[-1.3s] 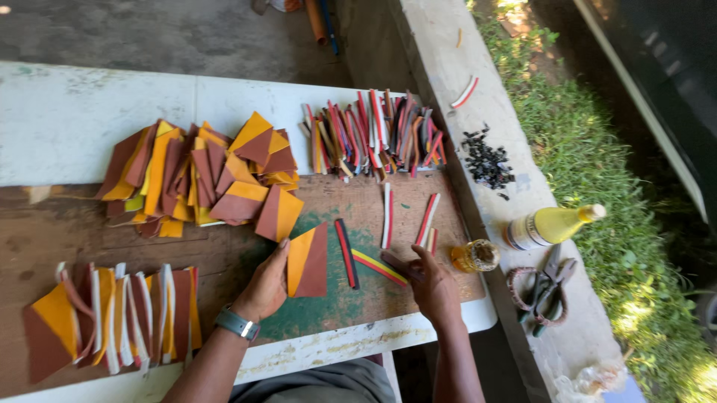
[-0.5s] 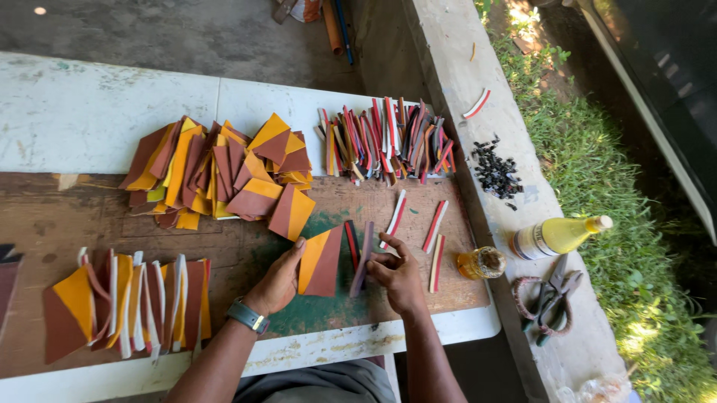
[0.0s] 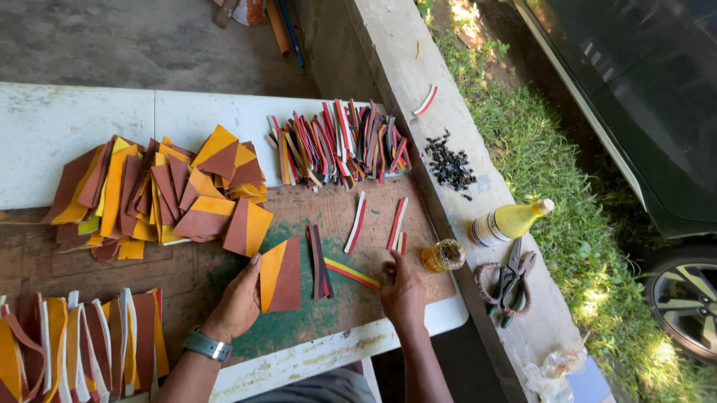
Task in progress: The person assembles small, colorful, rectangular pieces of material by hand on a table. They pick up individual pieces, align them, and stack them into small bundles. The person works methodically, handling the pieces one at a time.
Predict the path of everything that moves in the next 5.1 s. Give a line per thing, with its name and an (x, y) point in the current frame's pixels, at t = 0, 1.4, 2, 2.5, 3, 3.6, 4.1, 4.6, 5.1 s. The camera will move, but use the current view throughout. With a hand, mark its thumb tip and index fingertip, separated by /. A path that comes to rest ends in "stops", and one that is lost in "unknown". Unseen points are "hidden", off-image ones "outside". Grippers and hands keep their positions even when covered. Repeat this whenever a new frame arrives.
brown and yellow panel: (280, 275) (270, 274) (269, 267) (273, 248) (240, 297) (241, 311) (242, 278) (271, 287) (272, 271)
red and white strip: hidden (319, 232) (306, 241) (290, 293) (279, 276) (290, 274) (296, 253) (315, 239) (296, 262)
left hand: (252, 258)/(277, 250) (243, 256)/(268, 247) (276, 272)/(274, 246) (286, 260)/(281, 238) (249, 310)/(255, 287) (247, 327)/(250, 302) (247, 285)/(254, 268) (276, 291)/(285, 276) (274, 284)/(278, 247)
right hand: (384, 271)/(391, 249) (351, 253)/(363, 229) (327, 252)/(336, 216) (302, 270)/(307, 228) (311, 246)/(316, 218) (342, 218)/(358, 189) (297, 286)/(302, 231) (305, 252)/(319, 219) (299, 274)/(317, 226)

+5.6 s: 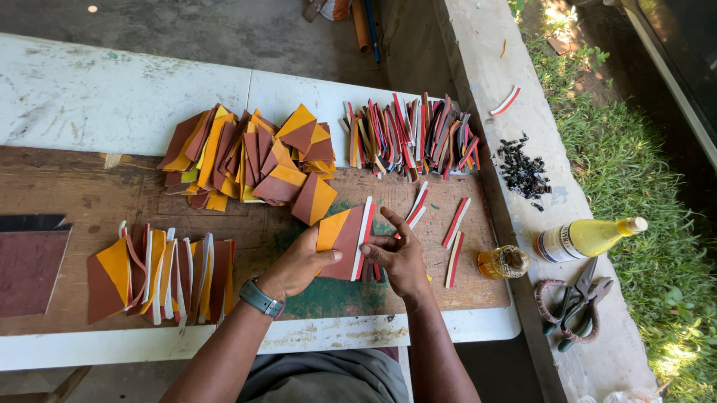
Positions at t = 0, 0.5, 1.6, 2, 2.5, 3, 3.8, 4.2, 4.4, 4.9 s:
red and white strip: (363, 238) (362, 239) (362, 243) (360, 247) (362, 246) (390, 244) stops
red and white strip: hidden hidden hidden hidden hidden hidden (427, 215) (433, 212) (419, 204) (398, 220)
left hand: (340, 255)/(346, 225) (340, 256)/(347, 224) (339, 256)/(347, 226) (325, 231)/(347, 232) (322, 226)/(347, 225) (331, 235)/(338, 232) (327, 243)/(334, 235) (326, 240)/(334, 236) (328, 243)/(334, 235) (334, 241)/(338, 233)
right hand: (365, 247)/(385, 211) (364, 249)/(384, 214) (363, 252)/(384, 218) (360, 257)/(378, 221) (362, 255)/(379, 225) (421, 199)/(442, 179) (431, 268)/(466, 236) (428, 224)/(467, 204) (429, 226)/(470, 198) (418, 254)/(448, 215)

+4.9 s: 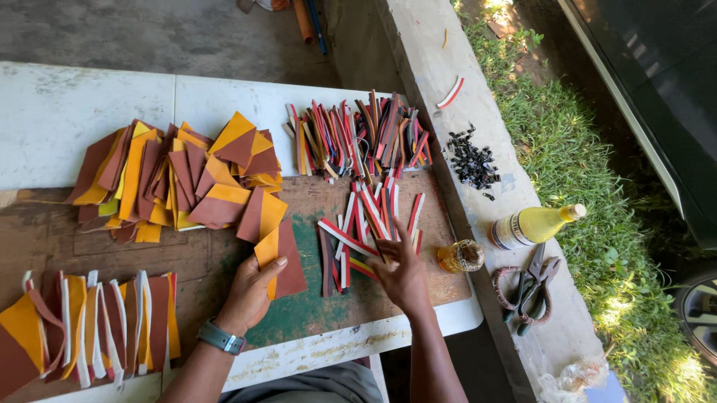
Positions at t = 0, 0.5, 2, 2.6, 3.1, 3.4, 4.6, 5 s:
brown and yellow panel: (280, 259) (282, 260) (283, 255) (284, 255) (284, 254) (283, 256) (295, 259) (304, 267)
red and white strip: hidden hidden hidden hidden hidden hidden (361, 256) (331, 257)
left hand: (283, 259)/(287, 248) (282, 260)/(287, 249) (282, 256)/(287, 244) (283, 254)/(289, 242) (282, 256)/(288, 244) (283, 256)/(289, 246) (303, 267)/(304, 235) (305, 275)/(308, 240)
right hand: (374, 263)/(402, 220) (400, 243)/(423, 218) (396, 235)/(413, 201) (427, 221)/(447, 203) (422, 217)/(441, 196) (408, 221)/(435, 193) (368, 243)/(382, 200) (336, 244)/(350, 200)

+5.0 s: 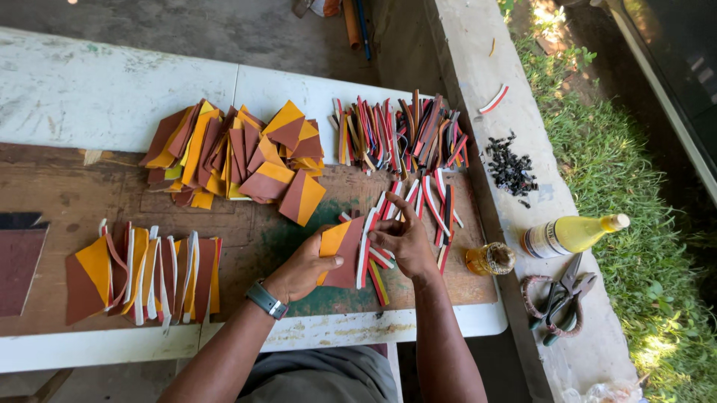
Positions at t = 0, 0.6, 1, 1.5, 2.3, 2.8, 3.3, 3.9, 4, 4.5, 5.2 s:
brown and yellow panel: (341, 253) (342, 250) (338, 252) (335, 249) (349, 242) (351, 241) (353, 242) (353, 244) (350, 249) (354, 222) (333, 248)
left hand: (341, 260)/(347, 229) (340, 260)/(347, 223) (342, 252)/(342, 231) (334, 238)/(335, 222) (353, 226)/(353, 207) (353, 225)/(351, 204) (355, 228)/(353, 207) (357, 230)/(354, 208) (358, 237)/(356, 213) (341, 230)/(333, 221) (338, 255)/(345, 237)
right hand: (373, 235)/(389, 196) (370, 233)/(388, 196) (375, 235)/(394, 201) (396, 229)/(413, 206) (397, 226)/(410, 205) (379, 229)/(399, 199) (383, 226)/(395, 200) (381, 228)/(394, 202) (383, 227)/(394, 201) (378, 224)/(393, 192) (365, 234)/(378, 200)

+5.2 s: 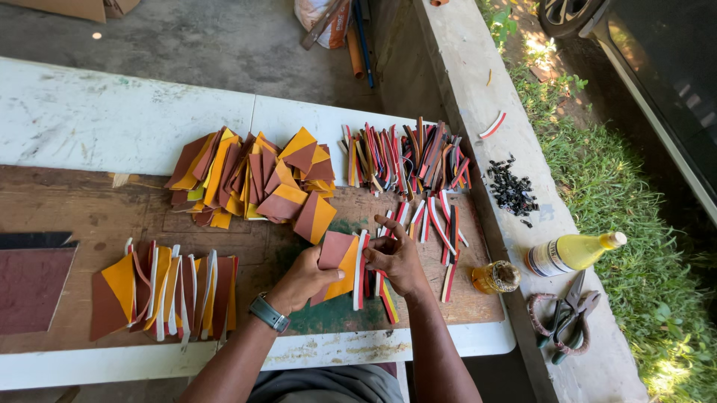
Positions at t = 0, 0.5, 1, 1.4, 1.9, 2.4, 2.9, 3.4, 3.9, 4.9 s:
brown and yellow panel: (336, 266) (325, 257) (330, 252) (331, 266) (326, 260) (326, 259) (335, 276) (334, 274) (332, 274) (329, 259)
red and white strip: (361, 270) (373, 237) (355, 251) (347, 248) (350, 265) (359, 269) (356, 284) (358, 282) (357, 283) (352, 265)
left hand: (341, 274)/(347, 255) (336, 257)/(338, 246) (340, 255)/(340, 237) (342, 268)/(343, 247) (335, 264)/(336, 240) (335, 263)/(337, 241) (342, 281)/(347, 260) (343, 279)/(347, 261) (341, 275)/(345, 259) (337, 262)/(340, 246)
right hand: (366, 253)/(378, 219) (390, 233)/(404, 208) (356, 274)/(366, 241) (363, 265)/(378, 236) (352, 277)/(365, 247) (358, 280)/(370, 247) (360, 270)/(375, 226) (356, 267)/(374, 229) (355, 268)/(371, 230) (353, 279)/(367, 243)

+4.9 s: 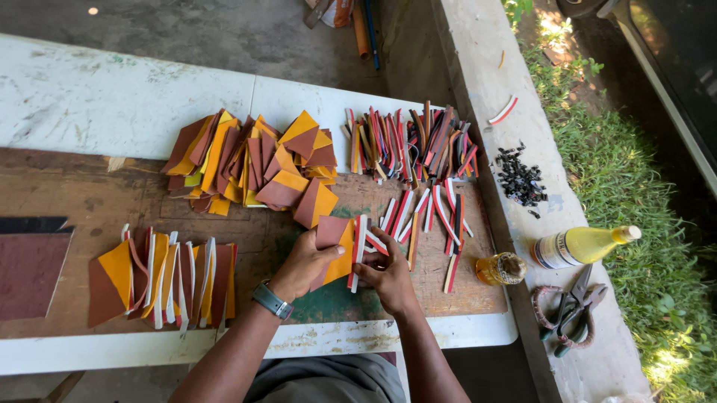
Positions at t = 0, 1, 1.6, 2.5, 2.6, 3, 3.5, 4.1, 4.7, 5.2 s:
brown and yellow panel: (334, 246) (337, 256) (315, 248) (342, 294) (337, 299) (318, 309) (84, 263) (150, 277) (113, 258) hidden
red and white strip: (357, 253) (361, 257) (361, 250) (380, 279) (376, 282) (349, 281) hidden hidden hidden hidden
left hand: (342, 249)/(345, 233) (346, 258)/(350, 243) (325, 246)/(326, 237) (354, 303)/(367, 283) (349, 309)/(363, 293) (328, 306)/(342, 292) (93, 258)/(98, 249) (152, 269)/(153, 249) (120, 260)/(97, 241) (233, 241)/(207, 157)
right hand: (358, 267)/(373, 231) (363, 258)/(377, 229) (371, 268)/(385, 223) (364, 294)/(372, 231) (361, 297)/(367, 235) (338, 297)/(341, 235) (367, 270)/(379, 224) (179, 311)/(202, 241) (282, 311)/(284, 268) (317, 254)/(344, 192)

